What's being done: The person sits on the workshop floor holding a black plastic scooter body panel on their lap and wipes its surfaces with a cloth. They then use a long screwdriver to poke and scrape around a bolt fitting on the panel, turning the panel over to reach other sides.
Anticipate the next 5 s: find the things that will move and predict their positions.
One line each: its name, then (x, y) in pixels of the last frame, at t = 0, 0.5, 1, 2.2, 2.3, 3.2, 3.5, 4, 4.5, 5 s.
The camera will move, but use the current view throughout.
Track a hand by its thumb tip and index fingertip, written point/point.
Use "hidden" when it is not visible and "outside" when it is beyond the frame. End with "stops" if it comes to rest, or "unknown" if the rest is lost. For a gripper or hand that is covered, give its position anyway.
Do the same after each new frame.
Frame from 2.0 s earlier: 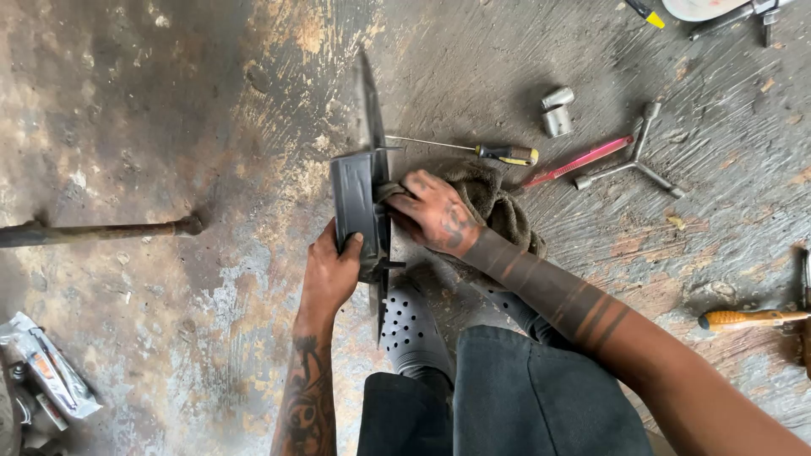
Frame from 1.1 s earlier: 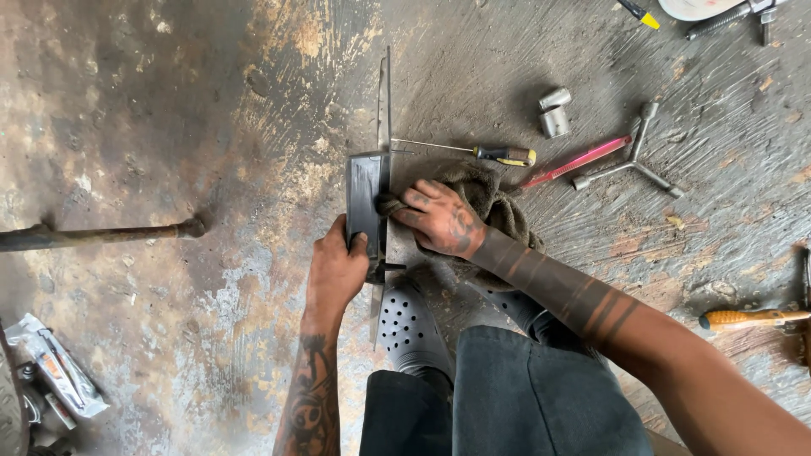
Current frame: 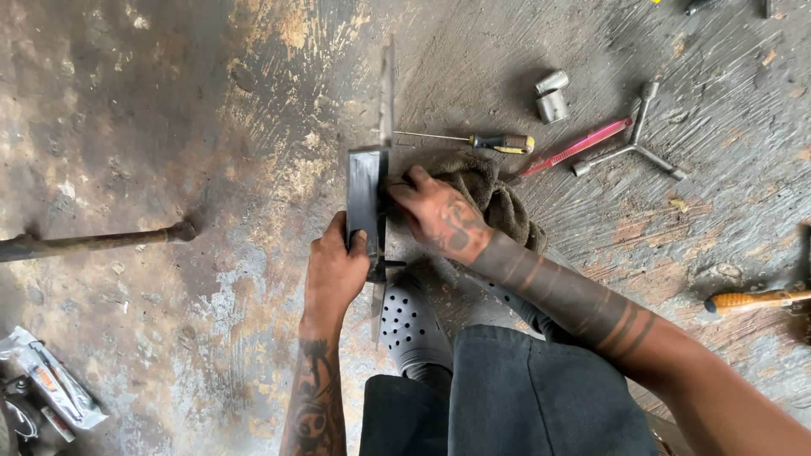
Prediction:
black plastic scooter panel: (375, 200) (375, 205) (366, 203) (363, 205) (365, 203) (348, 207) (350, 204) (340, 208) stops
dirty olive-brown cloth: (484, 200) (485, 203) (484, 206) (493, 204) (489, 200) (480, 216) (484, 215) (478, 218) (480, 224) (470, 216)
left hand: (366, 236)/(350, 216) (368, 240)/(351, 221) (367, 238)/(349, 221) (359, 238)/(340, 221) (363, 239)/(345, 221) (352, 240)/(340, 234) (353, 235)/(340, 225) (351, 243)/(334, 245) stops
right hand: (404, 206)/(390, 197) (406, 224)/(393, 212) (397, 225)/(383, 214) (408, 200)/(397, 188) (392, 222)/(393, 200) (390, 206)/(391, 203) (395, 209)/(381, 196) (374, 208)/(370, 204) (373, 201)/(368, 197) (361, 197)/(366, 198)

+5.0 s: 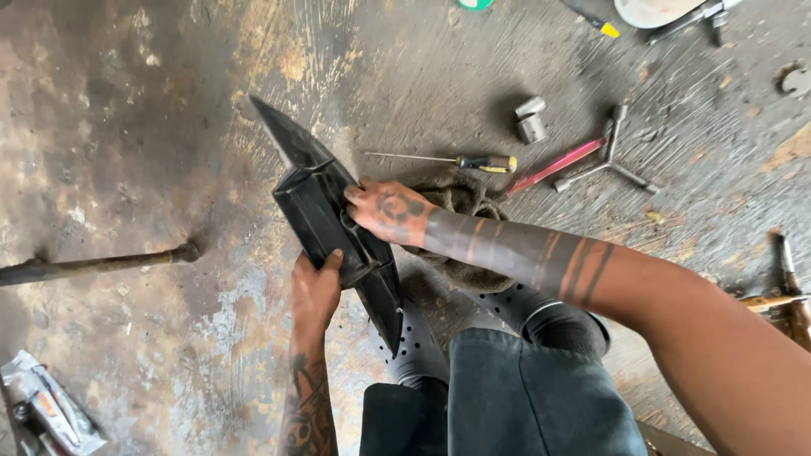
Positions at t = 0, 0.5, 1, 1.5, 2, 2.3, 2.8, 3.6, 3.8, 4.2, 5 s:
black plastic scooter panel: (333, 219) (335, 214) (353, 227) (305, 220) (329, 233) (331, 237) (348, 249) stops
dirty olive-brown cloth: (459, 228) (466, 232) (459, 250) (453, 233) (448, 202) stops
left hand: (338, 252)/(324, 250) (342, 247)/(325, 245) (348, 260)/(332, 246) (318, 264)/(318, 280) (325, 285)/(324, 277) (338, 300)/(335, 287) (351, 310)/(347, 294) (345, 312)/(346, 305) (349, 316)/(347, 303) (339, 313)/(334, 298) (344, 320)/(335, 305)
right hand: (354, 208)/(359, 210) (361, 215)/(358, 211) (383, 230)/(391, 222) (436, 208)/(434, 187) (395, 236)/(368, 237) (392, 245)/(366, 240) (419, 261)/(387, 255) (421, 268)/(394, 260) (413, 267)/(384, 258) (405, 264)/(403, 262) (404, 260)/(392, 254)

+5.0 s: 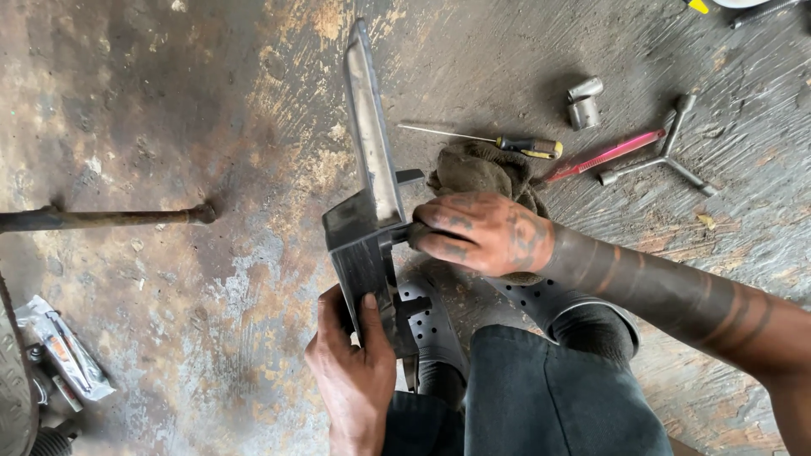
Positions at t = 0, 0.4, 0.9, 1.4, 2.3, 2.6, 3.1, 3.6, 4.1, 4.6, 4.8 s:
black plastic scooter panel: (371, 232) (363, 237) (369, 236) (377, 235) (292, 231) (277, 298) outside outside outside outside outside
dirty olive-brown cloth: (483, 186) (488, 187) (488, 186) (484, 184) (543, 238) (713, 298) outside (423, 448) (398, 370) (383, 396) outside
left hand: (367, 301)/(358, 285) (364, 300)/(363, 291) (370, 301)/(370, 289) (373, 301)/(375, 296) (324, 313)/(321, 306) (310, 377)/(303, 356) outside outside outside outside outside
right hand: (432, 243)/(420, 236) (431, 238)/(413, 238) (444, 240)/(431, 233) (446, 258)/(448, 235) (642, 252)/(639, 242) outside unknown

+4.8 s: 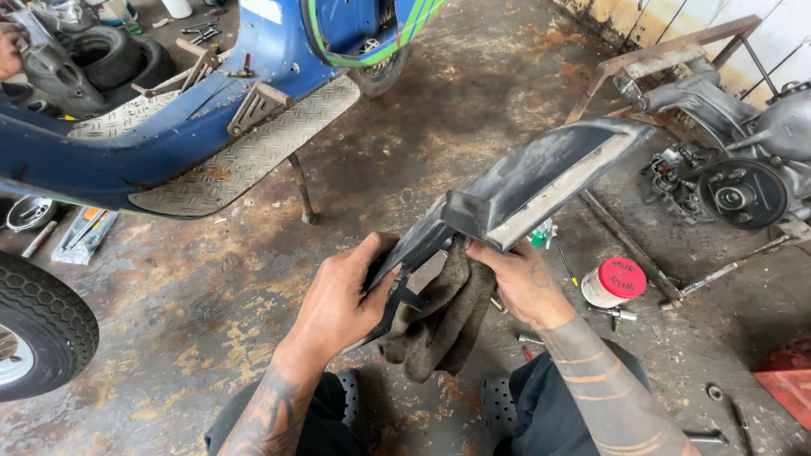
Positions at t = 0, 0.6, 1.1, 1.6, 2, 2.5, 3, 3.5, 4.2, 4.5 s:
black plastic scooter panel: (465, 224) (487, 240) (452, 241) (465, 237) (484, 237) (436, 233) (438, 239) (445, 238) (435, 255) (421, 270)
dirty olive-brown cloth: (444, 313) (464, 304) (444, 329) (464, 299) (455, 302) (459, 315) (463, 294) (464, 319) (486, 315) (477, 328)
left hand: (392, 273)/(401, 248) (393, 291)/(399, 262) (393, 282)/(398, 265) (405, 281)/(415, 257) (403, 292)/(413, 259) (393, 265)/(395, 252) (400, 277)/(400, 273) (397, 272)/(401, 263) (397, 286)/(411, 265) (383, 301)/(387, 276)
right hand: (453, 248)/(469, 228) (471, 265)/(469, 248) (457, 271)/(455, 250) (468, 255)/(468, 282) (449, 254)/(460, 265) (442, 273)/(446, 245) (449, 265)/(502, 246) (446, 266)/(461, 252) (468, 259)/(477, 249) (459, 285)/(475, 273)

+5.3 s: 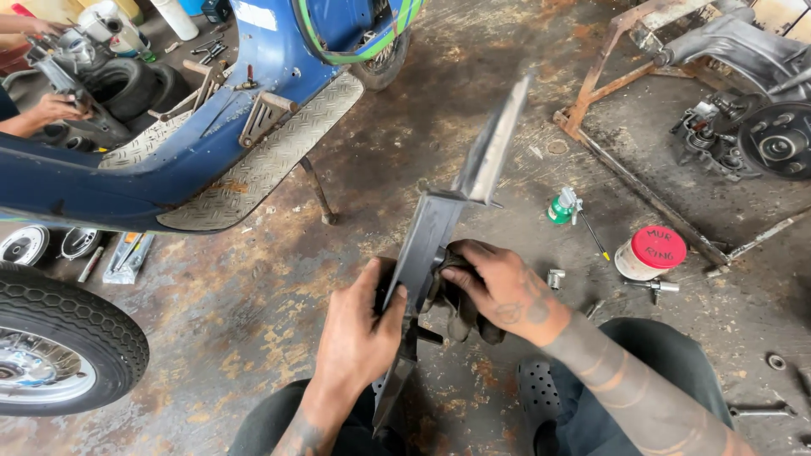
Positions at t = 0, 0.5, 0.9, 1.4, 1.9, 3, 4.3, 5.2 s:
black plastic scooter panel: (431, 243) (454, 247) (436, 244) (444, 240) (457, 241) (452, 243) (385, 211) (425, 215)
dirty olive-brown cloth: (465, 300) (475, 330) (457, 336) (447, 296) (456, 344) (453, 354) (521, 292) (544, 319)
left hand: (397, 295)/(400, 279) (394, 303)/(401, 280) (388, 299)/(388, 281) (391, 296)/(397, 279) (395, 296)/(399, 273) (395, 301)/(401, 276) (350, 257)/(357, 250) (394, 242)/(413, 240)
right hand: (448, 277)/(453, 266) (470, 273)/(455, 270) (454, 283)/(449, 248) (442, 278)/(457, 285) (450, 276)/(450, 280) (453, 289)/(455, 258) (535, 265)/(532, 252) (538, 292)/(538, 250)

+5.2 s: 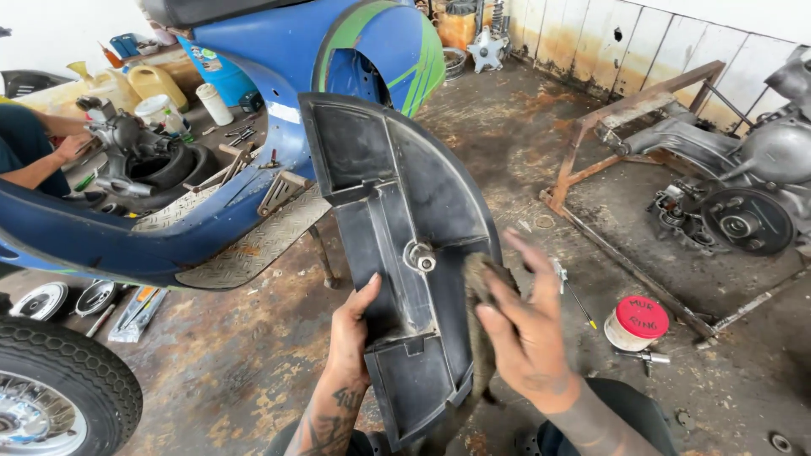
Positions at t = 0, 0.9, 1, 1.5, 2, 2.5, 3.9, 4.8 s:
black plastic scooter panel: (399, 257) (389, 253) (375, 250) (397, 265) (438, 305) (398, 280) (439, 325) (436, 326)
dirty olive-brown cloth: (482, 332) (476, 346) (468, 346) (472, 344) (511, 314) (478, 347) (516, 313) (517, 314)
left hand: (372, 281)/(392, 279) (368, 283)/(379, 276) (354, 279)/(363, 275) (371, 295)/(383, 290) (413, 333)/(412, 334) (374, 312)/(378, 300) (411, 354)/(408, 353) (405, 354)/(406, 359)
right hand: (476, 309)/(473, 275) (471, 291)/(452, 251) (464, 305)/(441, 272) (482, 284)/(458, 244) (505, 254)/(487, 217) (480, 305)/(454, 261) (519, 268)/(494, 221) (513, 271)/(488, 227)

